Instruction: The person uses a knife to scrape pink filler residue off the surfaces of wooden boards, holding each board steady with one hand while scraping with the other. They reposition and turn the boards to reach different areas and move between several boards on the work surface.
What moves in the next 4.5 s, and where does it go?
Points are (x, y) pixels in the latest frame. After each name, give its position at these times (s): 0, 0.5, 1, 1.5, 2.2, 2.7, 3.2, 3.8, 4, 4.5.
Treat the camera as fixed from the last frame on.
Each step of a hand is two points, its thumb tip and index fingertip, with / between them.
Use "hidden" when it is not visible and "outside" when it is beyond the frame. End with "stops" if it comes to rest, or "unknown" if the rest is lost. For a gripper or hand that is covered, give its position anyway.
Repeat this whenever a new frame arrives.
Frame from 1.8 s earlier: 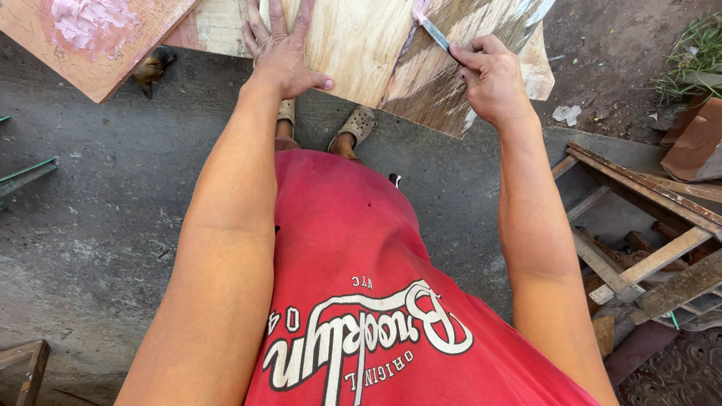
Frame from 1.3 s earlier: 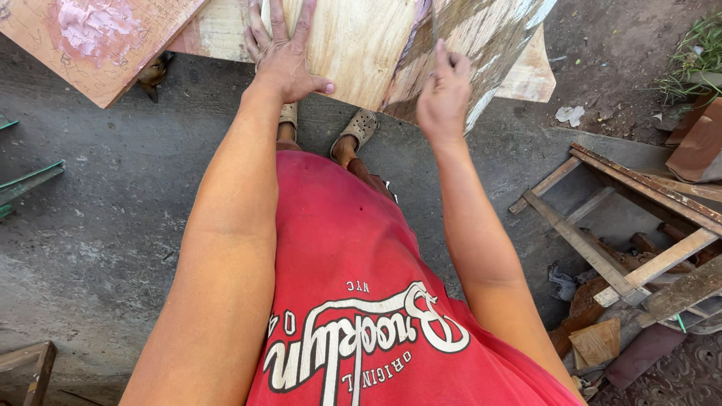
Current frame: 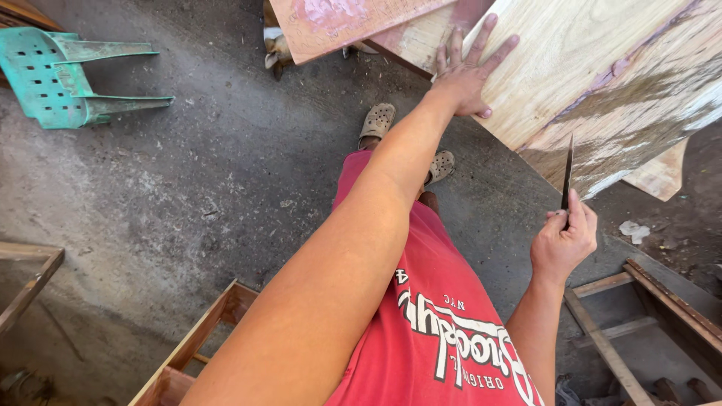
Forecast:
knife with dark handle: (567, 180) (512, 191) (508, 212) (544, 264) (614, 214) (601, 220) (673, 222) (629, 260) (621, 278) (554, 288)
two-tone wooden panel with pink filler seam: (609, 73) (609, 73) (609, 73) (609, 73) (599, 114) (617, 121) (625, 126) (648, 152) (648, 170) (624, 198)
left hand: (485, 115)/(528, 30) (420, 118)/(421, 112) (429, 125)/(428, 123) (530, 99)/(569, 13) (583, 41)/outside (582, 34)/outside (618, 16)/outside (674, 55)/(657, 25) (680, 76)/(667, 40) (669, 104)/(675, 64)
right hand: (565, 213)/(572, 190) (510, 219)/(515, 200) (499, 246)/(509, 228) (527, 276)/(560, 273) (602, 210)/(596, 210) (586, 217)/(581, 224) (637, 221)/(640, 219) (599, 257)/(609, 254) (589, 272)/(597, 269) (527, 282)/(531, 285)

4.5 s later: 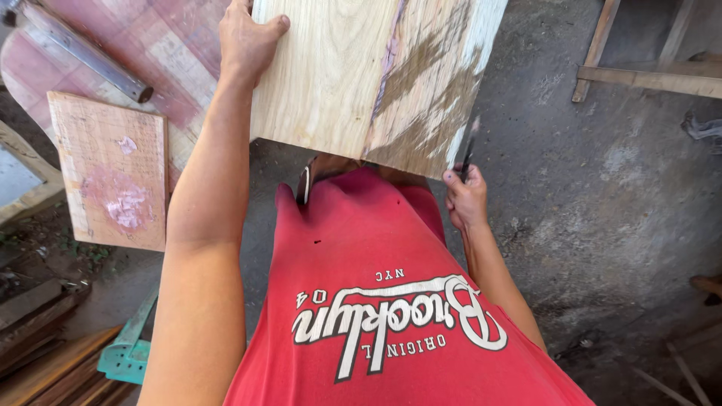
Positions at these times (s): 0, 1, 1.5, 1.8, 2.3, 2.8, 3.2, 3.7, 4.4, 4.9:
knife with dark handle: (469, 147) (449, 125) (484, 94) (479, 44) outside outside outside outside outside outside
two-tone wooden panel with pink filler seam: (388, 62) (337, 64) (335, 61) (328, 67) (317, 77) (314, 78) (315, 78) (312, 82) (309, 78) (313, 75)
left hand: (295, 3)/outside (239, 31)/outside (271, 54)/outside unknown
right hand: (445, 168)/(455, 163) (423, 152)/(437, 144) (489, 104)/(476, 107) (495, 53)/(481, 54) outside outside outside outside outside outside

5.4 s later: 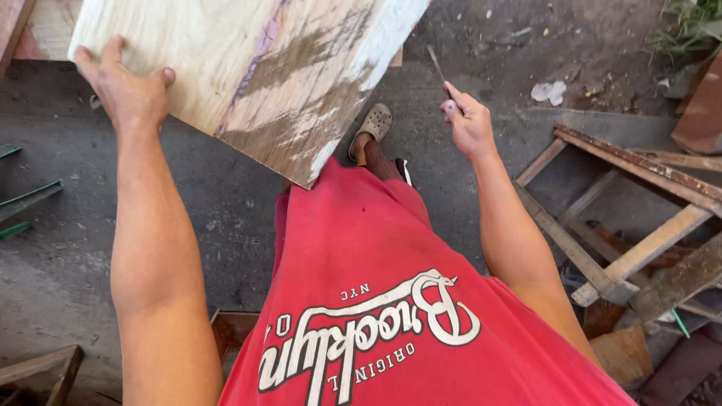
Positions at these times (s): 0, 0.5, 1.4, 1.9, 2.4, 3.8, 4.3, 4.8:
knife with dark handle: (441, 74) (426, 83) (422, 72) (454, 74) (451, 48) (376, 121) (335, 85) (343, 84)
two-tone wooden panel with pink filler seam: (259, 47) (260, 52) (255, 60) (268, 58) (268, 58) (301, 55) stops
left hand: (179, 64)/(118, 23) (172, 59)/(116, 20) (152, 82)/(93, 34) (204, 182)/(173, 164) (246, 216)/(229, 205) (216, 83)/(191, 2) (220, 83)/outside (218, 83)/outside
right hand: (442, 94)/(440, 71) (429, 89)/(425, 104) (435, 98)/(431, 78) (468, 95)/(460, 71) (469, 51)/(457, 35) (391, 143)/(389, 128) (348, 108)/(345, 91) (349, 101)/(343, 84)

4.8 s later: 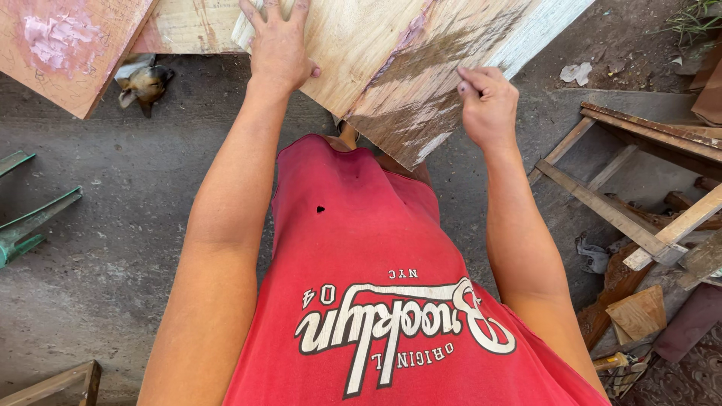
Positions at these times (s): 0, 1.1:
knife with dark handle: (453, 65) (421, 67)
right hand: (459, 84)/(455, 66) (435, 99)/(428, 75)

